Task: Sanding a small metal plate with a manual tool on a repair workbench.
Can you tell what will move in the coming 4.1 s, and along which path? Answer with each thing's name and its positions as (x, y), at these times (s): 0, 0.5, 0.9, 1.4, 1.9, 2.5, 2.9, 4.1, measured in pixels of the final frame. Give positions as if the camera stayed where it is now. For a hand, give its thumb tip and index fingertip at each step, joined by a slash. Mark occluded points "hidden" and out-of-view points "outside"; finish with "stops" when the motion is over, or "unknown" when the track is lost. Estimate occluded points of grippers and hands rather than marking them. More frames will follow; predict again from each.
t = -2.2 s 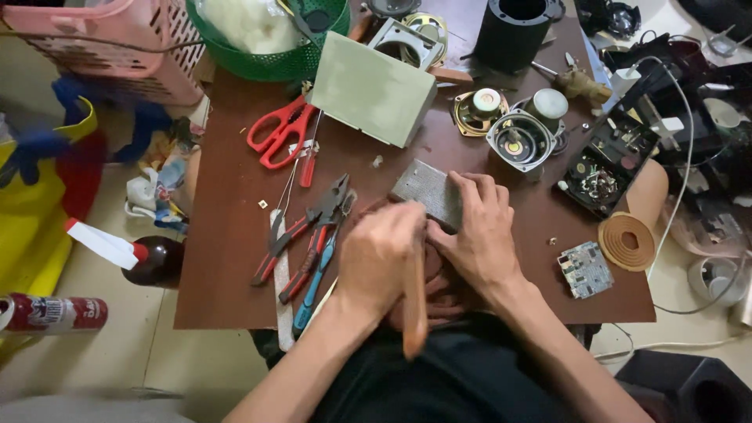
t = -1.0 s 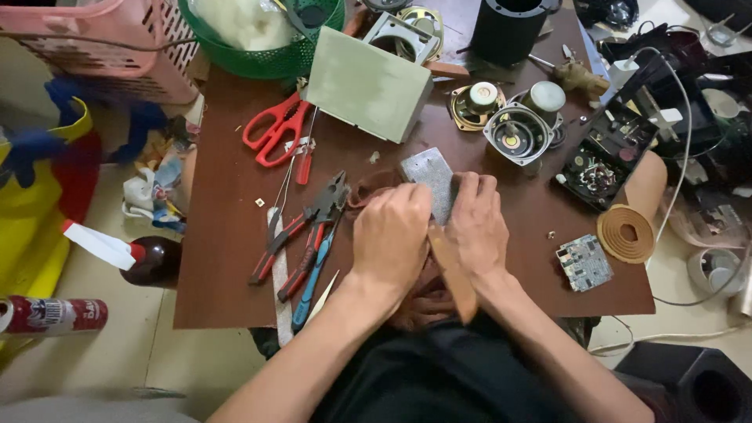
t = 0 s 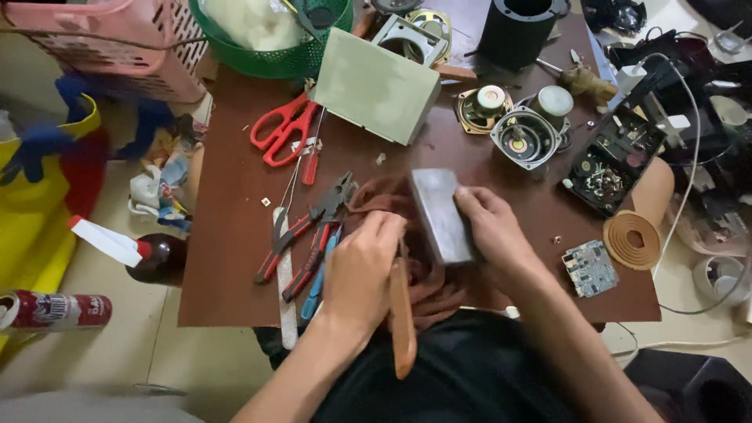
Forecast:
wooden-handled knife: (401, 300) (366, 266) (402, 292) (444, 281) (440, 288) (437, 292) (446, 278) (446, 279)
grey metal plate: (443, 216) (456, 201) (439, 212) (434, 196) stops
reddish-brown cloth: (414, 264) (397, 271) (423, 289) (345, 262) stops
left hand: (399, 259)/(403, 233) (347, 256)/(354, 247) (410, 217)/(418, 205) (422, 227)/(433, 220) (431, 234)/(434, 221) (431, 227)/(437, 217) (441, 221)/(439, 210) (442, 217)/(440, 211)
right hand: (457, 190)/(451, 195) (464, 177)/(453, 192) (435, 213)/(474, 176) (429, 226)/(441, 170) (429, 219)/(442, 170) (434, 221)/(442, 169) (436, 220)/(440, 169) (442, 209)/(446, 165)

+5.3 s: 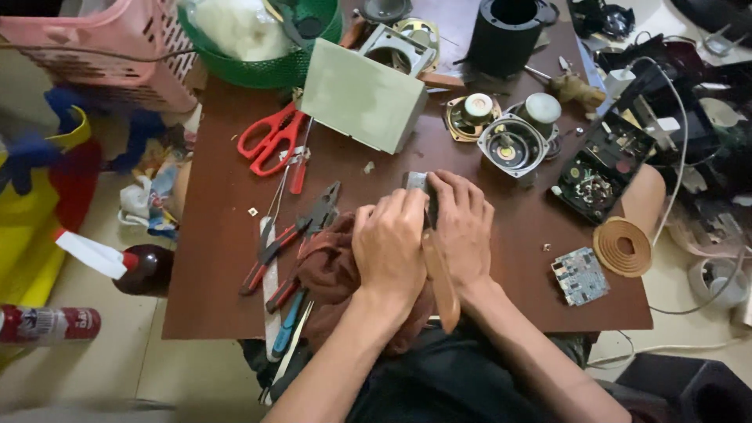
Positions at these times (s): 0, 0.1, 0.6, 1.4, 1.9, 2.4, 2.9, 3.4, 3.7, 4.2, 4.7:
wooden-handled knife: (436, 264) (433, 285) (433, 271) (416, 282) (418, 280) (420, 272) (414, 265) (411, 291) (413, 274) (420, 288) (422, 266)
left hand: (425, 213)/(422, 209) (428, 229)/(426, 218) (425, 219)/(425, 211) (420, 236)/(415, 213) (424, 218)/(421, 210) (416, 223)/(423, 210) (424, 210)/(423, 199) (427, 228)/(427, 218) (418, 222)/(425, 205) (426, 234)/(426, 218) (425, 216)/(424, 206)
right hand: (430, 213)/(430, 177) (429, 215)/(432, 175) (430, 219)/(430, 177) (418, 226)/(432, 176) (420, 216)/(433, 170) (418, 227)/(433, 173) (423, 211)/(431, 174) (425, 226)/(433, 174) (423, 215)/(432, 174) (425, 221)/(434, 173) (421, 226)/(431, 175)

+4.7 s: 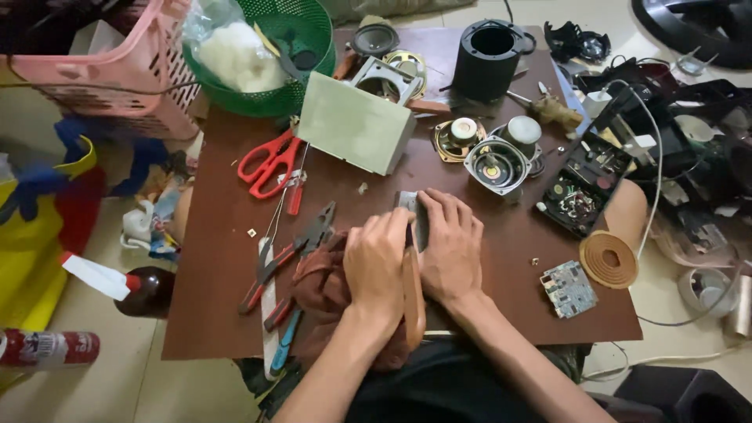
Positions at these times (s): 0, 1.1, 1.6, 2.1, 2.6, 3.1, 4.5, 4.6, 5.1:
wooden-handled knife: (412, 282) (397, 302) (411, 304) (321, 236) (342, 250) (384, 245) (317, 229) (310, 241) (317, 251)
grey metal plate: (415, 217) (411, 224) (412, 223) (414, 235) (421, 244) (421, 243) (416, 218) stops
left hand: (414, 234)/(412, 224) (409, 255)/(404, 234) (404, 248)/(407, 231) (383, 220)/(385, 211) (396, 234)/(409, 233) (404, 244)/(407, 239) (374, 211)/(378, 208) (367, 210)/(371, 206) (375, 211)/(377, 202)
right hand: (412, 244)/(419, 195) (406, 239)/(419, 196) (400, 243)/(420, 197) (388, 248)/(424, 189) (407, 264)/(425, 198) (407, 267)/(421, 196) (420, 256)/(437, 201) (416, 245)/(439, 197) (418, 255)/(430, 212)

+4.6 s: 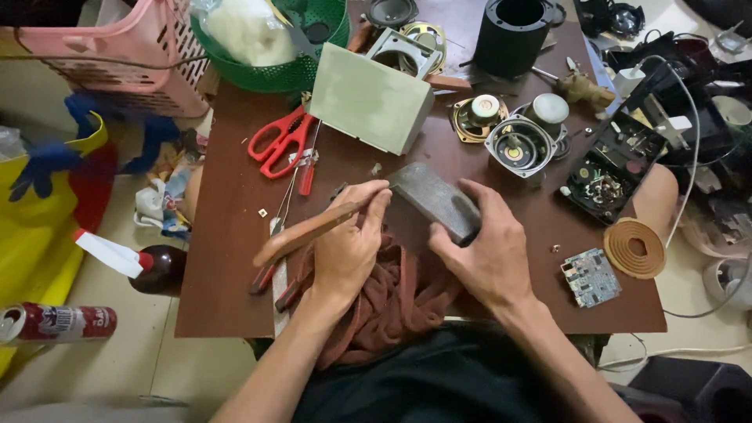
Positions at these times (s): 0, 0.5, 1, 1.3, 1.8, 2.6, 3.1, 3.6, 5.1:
wooden-handled knife: (324, 222) (331, 233) (393, 220) hidden hidden (395, 266) (386, 265) (379, 260) (389, 244)
left hand: (384, 191)/(388, 187) (393, 192)/(394, 183) (406, 210)/(410, 203) (399, 212)/(405, 203) (413, 217)/(418, 210) (411, 222)/(423, 213) (402, 218)/(414, 205) (407, 194)/(402, 191) (399, 200)/(409, 189)
right hand: (434, 229)/(460, 179) (436, 239)/(449, 195) (433, 244)/(449, 196) (435, 245)/(449, 196) (435, 243)/(449, 198) stops

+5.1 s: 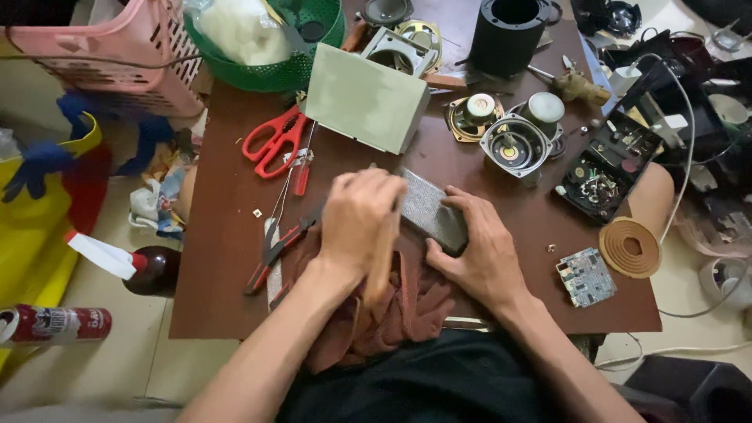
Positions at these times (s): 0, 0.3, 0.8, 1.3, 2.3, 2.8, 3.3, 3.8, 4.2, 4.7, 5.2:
wooden-handled knife: (384, 244) (392, 259) (388, 247) (384, 250) (419, 274) (359, 253) (402, 288) (408, 288) (396, 286) (391, 285) (393, 296)
grey metal plate: (427, 209) (431, 209) (430, 209) (430, 209) (428, 205) (436, 203) (431, 195) stops
left hand: (394, 200)/(404, 189) (405, 206)/(413, 201) (402, 196)/(410, 188) (400, 193)/(408, 185) (422, 232)/(428, 211) (411, 202)/(414, 197) (438, 230)/(440, 223) (425, 229)/(428, 223) (407, 220)/(409, 211) (406, 218)/(410, 212) (413, 223)/(416, 217)
right hand: (431, 244)/(444, 203) (432, 245)/(445, 203) (432, 243)/(444, 202) (431, 243)/(444, 201) (433, 244)/(450, 209) (440, 244)/(475, 182) (444, 242)/(471, 189) stops

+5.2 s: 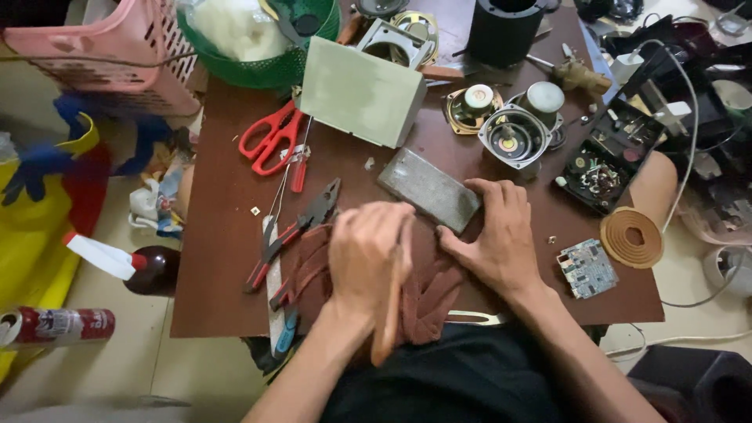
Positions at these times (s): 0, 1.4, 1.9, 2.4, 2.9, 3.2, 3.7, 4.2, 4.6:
wooden-handled knife: (391, 291) (419, 272) (417, 270) (415, 267) (417, 274) (411, 261) (406, 265) (418, 283) (403, 283)
grey metal plate: (429, 189) (434, 204) stops
left hand: (410, 218)/(413, 211) (421, 224)/(425, 211) (418, 230)/(420, 211) (415, 233)/(419, 206) (418, 224)/(422, 213) (405, 218)/(409, 201) (403, 218)/(404, 206) (421, 224)/(425, 220) (426, 220)/(423, 216)

